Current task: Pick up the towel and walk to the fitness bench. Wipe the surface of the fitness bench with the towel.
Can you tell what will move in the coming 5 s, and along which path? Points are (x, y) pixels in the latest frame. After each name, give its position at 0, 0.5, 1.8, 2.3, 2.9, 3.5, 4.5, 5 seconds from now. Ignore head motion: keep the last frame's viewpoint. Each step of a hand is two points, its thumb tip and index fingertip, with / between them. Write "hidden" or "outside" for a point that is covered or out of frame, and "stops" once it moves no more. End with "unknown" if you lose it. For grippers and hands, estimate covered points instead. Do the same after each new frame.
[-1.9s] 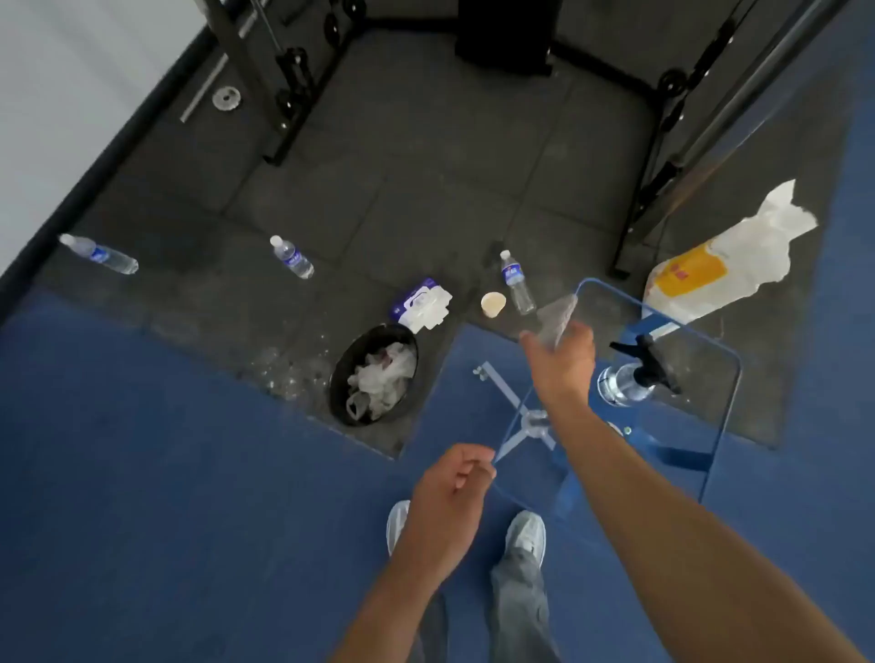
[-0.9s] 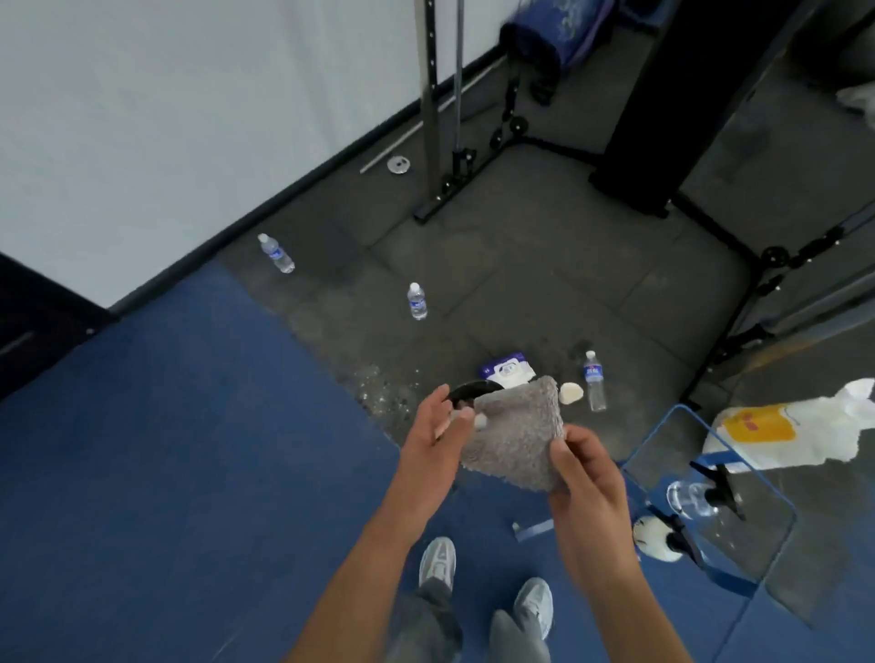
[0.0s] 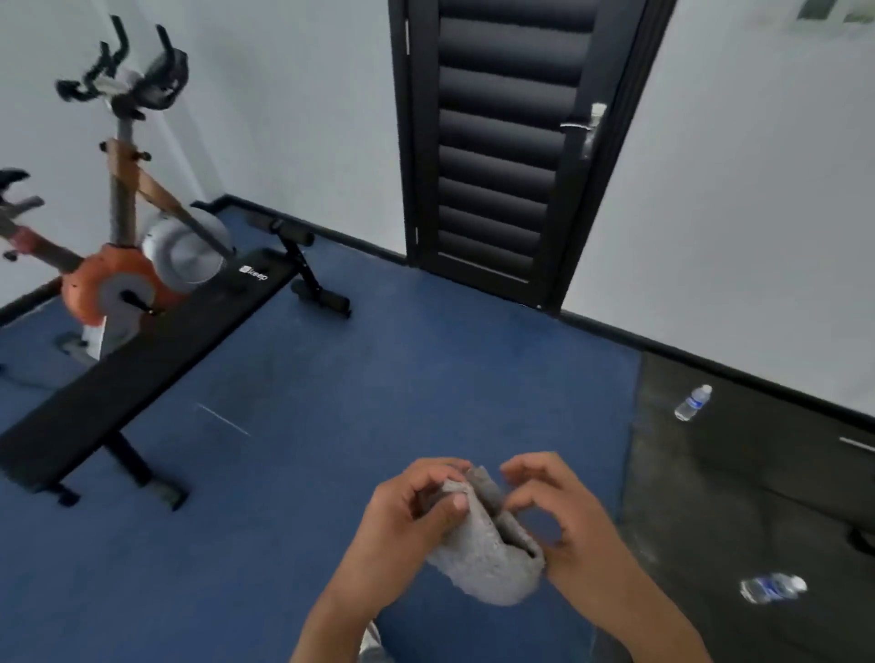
small gray towel: (485, 547) (261, 340) (212, 220) (263, 255) (267, 265) (265, 250) (275, 269) (262, 277)
left hand: (467, 496)/(471, 496) (221, 321)/(220, 315) (201, 232)/(198, 226) (241, 289)/(238, 291) (252, 297)/(232, 306) (251, 297)/(229, 303) stops
right hand: (497, 529)/(503, 523) (287, 324)/(293, 334) (212, 217)/(217, 213) (267, 259)/(266, 253) (270, 264)/(271, 261) (269, 251)/(266, 249) (283, 269)/(275, 267) (271, 277)/(261, 275)

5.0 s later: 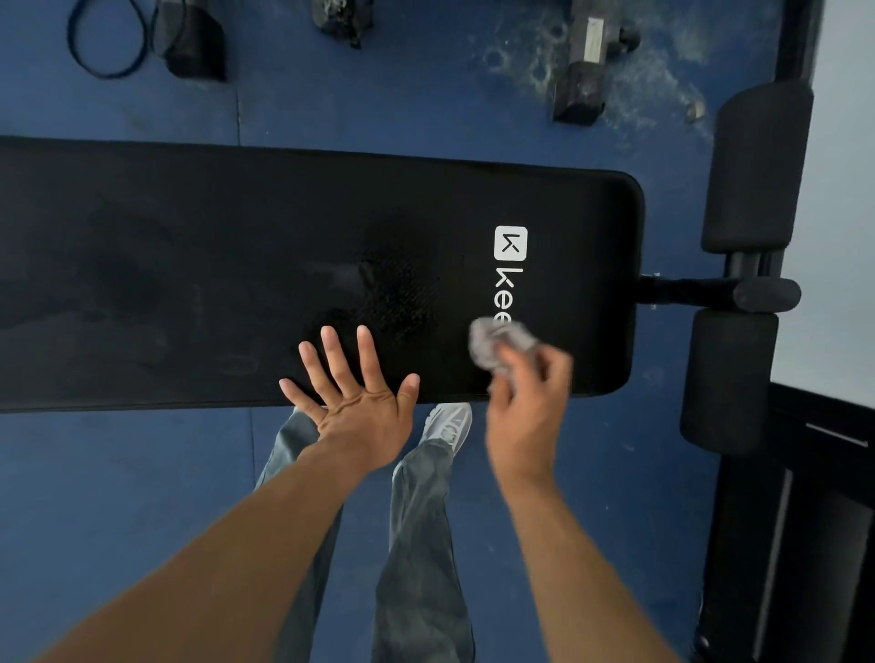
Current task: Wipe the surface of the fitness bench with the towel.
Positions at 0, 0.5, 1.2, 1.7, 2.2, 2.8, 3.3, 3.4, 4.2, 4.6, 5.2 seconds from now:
small gray towel: (498, 343) (483, 288) (450, 342) (445, 351) (475, 352) (432, 343) (471, 191) (405, 240) (337, 312) (445, 266) (386, 340)
left hand: (415, 371)/(355, 326) (413, 368)/(352, 327) (413, 370)/(354, 327) (410, 375)/(356, 328) (363, 396)/(339, 345) (256, 395)/(225, 336) (265, 384)/(234, 320) (263, 381)/(230, 319) (284, 390)/(235, 319) stops
right hand: (507, 378)/(504, 340) (504, 321)/(486, 287) (481, 365)/(455, 338) (463, 383)/(449, 351) (460, 390)/(467, 357) (427, 381)/(425, 346) (464, 224)/(473, 194) (413, 281)/(405, 246) (361, 339)/(339, 312) (439, 301)/(445, 270) (375, 377)/(381, 338)

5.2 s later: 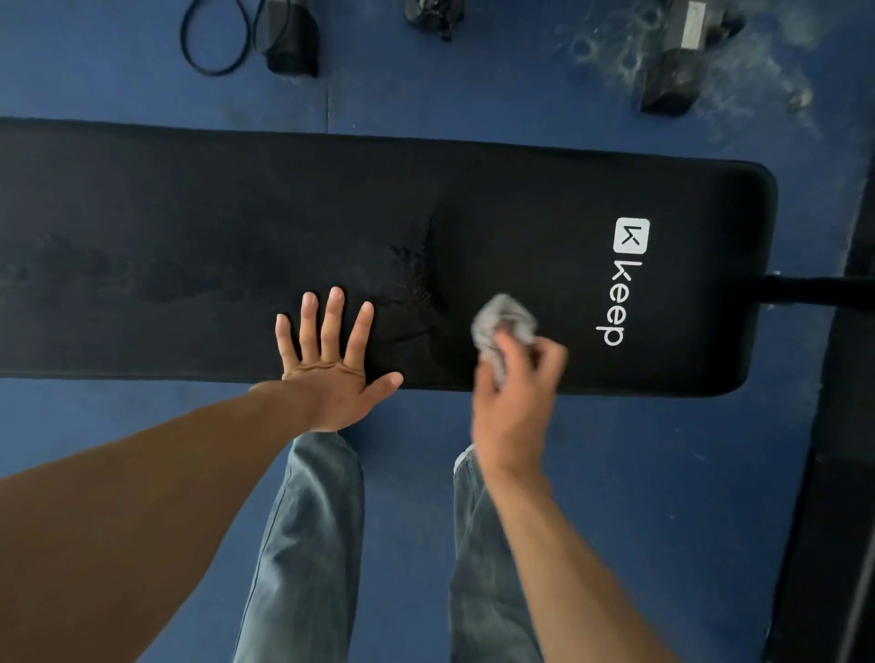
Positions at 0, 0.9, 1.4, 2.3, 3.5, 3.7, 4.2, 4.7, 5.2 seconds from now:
small gray towel: (502, 329) (454, 337) (418, 183) (442, 353) (352, 326) (362, 122) (305, 289) (254, 349) (251, 318)
left hand: (402, 375)/(364, 303) (400, 374)/(361, 304) (399, 374)/(360, 304) (303, 404)/(289, 342) (231, 340)/(148, 287) (232, 341)/(150, 288) (230, 341)/(150, 287) (229, 339)/(141, 286) (218, 335)/(148, 286)
right hand: (488, 365)/(498, 327) (470, 357)/(460, 333) (434, 218)/(421, 193) (449, 375)/(443, 351) (376, 352)/(353, 324) (365, 152)/(367, 120) (330, 310)/(309, 288) (279, 371)/(253, 352) (274, 347)/(254, 321)

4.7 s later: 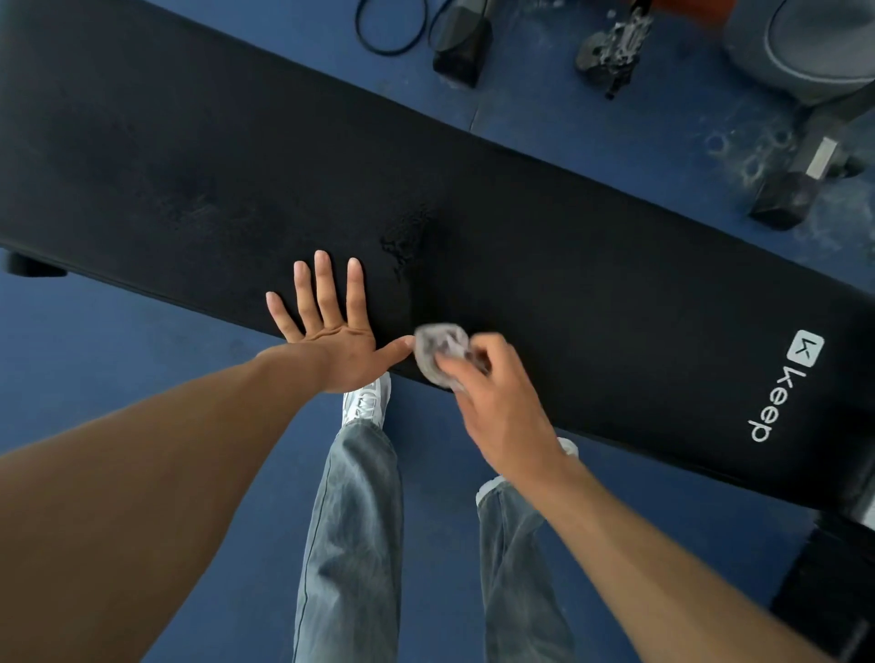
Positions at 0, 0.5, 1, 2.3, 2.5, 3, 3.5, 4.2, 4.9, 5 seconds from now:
small gray towel: (443, 353) (453, 322) (452, 380) (401, 139) (344, 297) (378, 118) (385, 305) (329, 99) (259, 52) (180, 113)
left hand: (419, 335)/(351, 259) (409, 328)/(354, 260) (401, 321)/(352, 258) (288, 297)/(197, 198) (287, 291)/(192, 192) (286, 293)/(196, 194) (225, 298)/(191, 218) (152, 264)/(85, 137) (146, 262)/(73, 129) (148, 261)/(73, 128)
right hand: (462, 381)/(442, 355) (466, 357)/(457, 327) (464, 409)/(450, 381) (404, 178)/(406, 141) (375, 325)/(349, 292) (370, 155)/(378, 116) (366, 336)/(384, 299) (321, 138)/(335, 103) (259, 95)/(264, 52) (202, 157)/(181, 110)

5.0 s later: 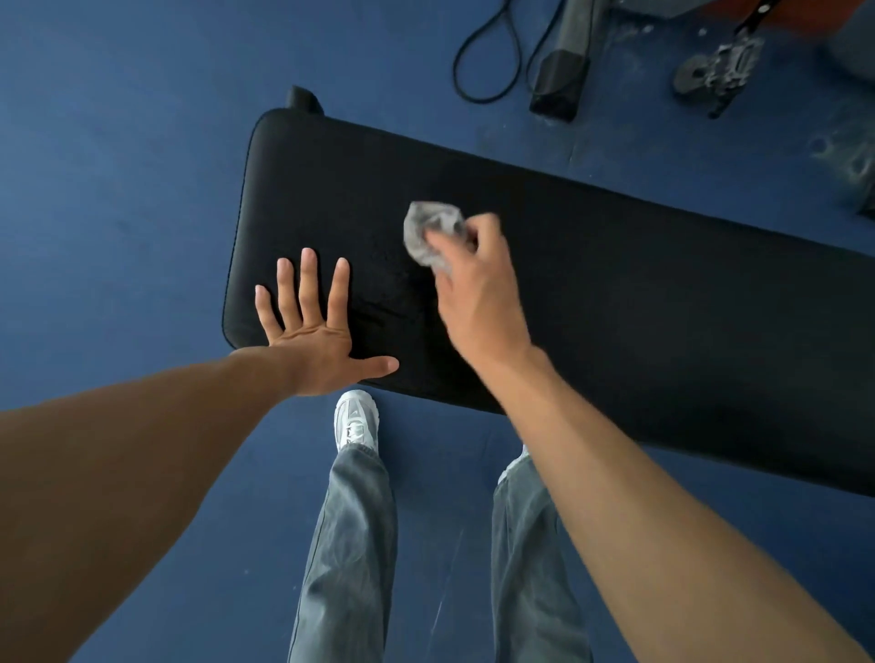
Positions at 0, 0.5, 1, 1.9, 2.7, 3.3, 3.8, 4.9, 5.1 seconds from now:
small gray towel: (432, 232) (502, 361) (633, 410) (384, 363) (409, 353) (341, 239) (348, 333) (265, 215) (281, 85)
left hand: (404, 364)/(340, 257) (405, 362)/(342, 256) (400, 363)/(339, 258) (316, 331)/(253, 251) (320, 340)/(260, 249) (321, 347)/(262, 249) (322, 349)/(265, 253) (208, 295)/(227, 271) (186, 284)/(223, 272)
right hand: (449, 268)/(433, 230) (497, 401)/(497, 363) (609, 439)/(625, 418) (415, 388)/(387, 362) (434, 377)/(408, 348) (361, 273)/(342, 230) (361, 364)/(348, 322) (284, 248)/(270, 213) (290, 110)/(292, 84)

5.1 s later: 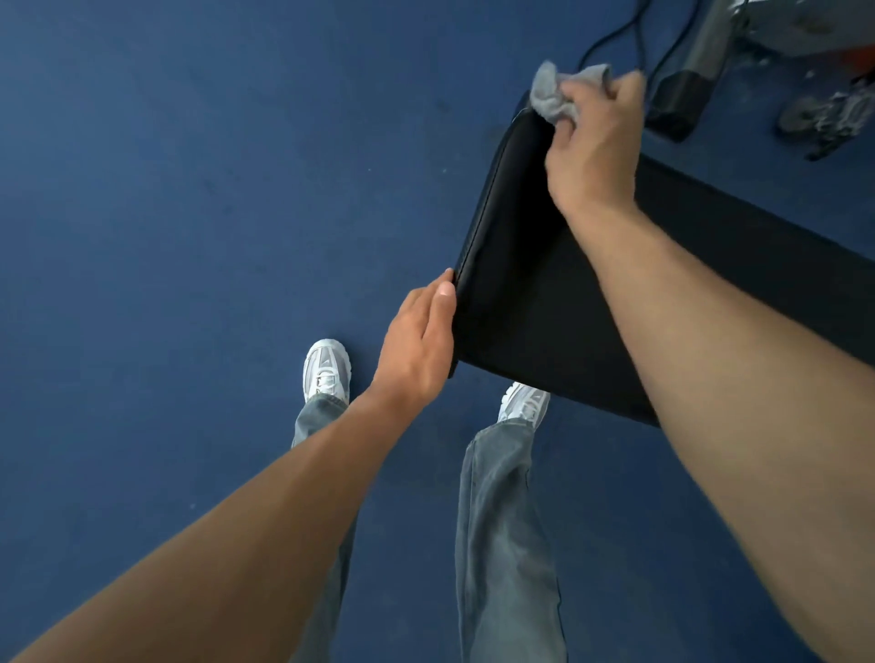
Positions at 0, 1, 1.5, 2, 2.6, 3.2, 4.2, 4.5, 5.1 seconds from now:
small gray towel: (563, 90) (439, 340) (435, 279) (460, 234) (571, 101) (572, 102) (822, 221) (727, 172) (833, 217)
left hand: (445, 284)/(452, 271) (374, 284)/(431, 299) (369, 272)/(419, 291) (427, 224)/(463, 249) (600, 274)/(531, 148) (604, 275)/(536, 146) (584, 258)/(535, 147) (534, 173)/(531, 127) (820, 242)/(792, 218)
right hand: (573, 119)/(566, 89) (483, 345)/(439, 346) (476, 284)/(445, 283) (490, 258)/(460, 243) (603, 119)/(578, 103) (606, 118)/(579, 105) (860, 238)/(824, 216) (764, 193)/(729, 180) (861, 231)/(826, 216)

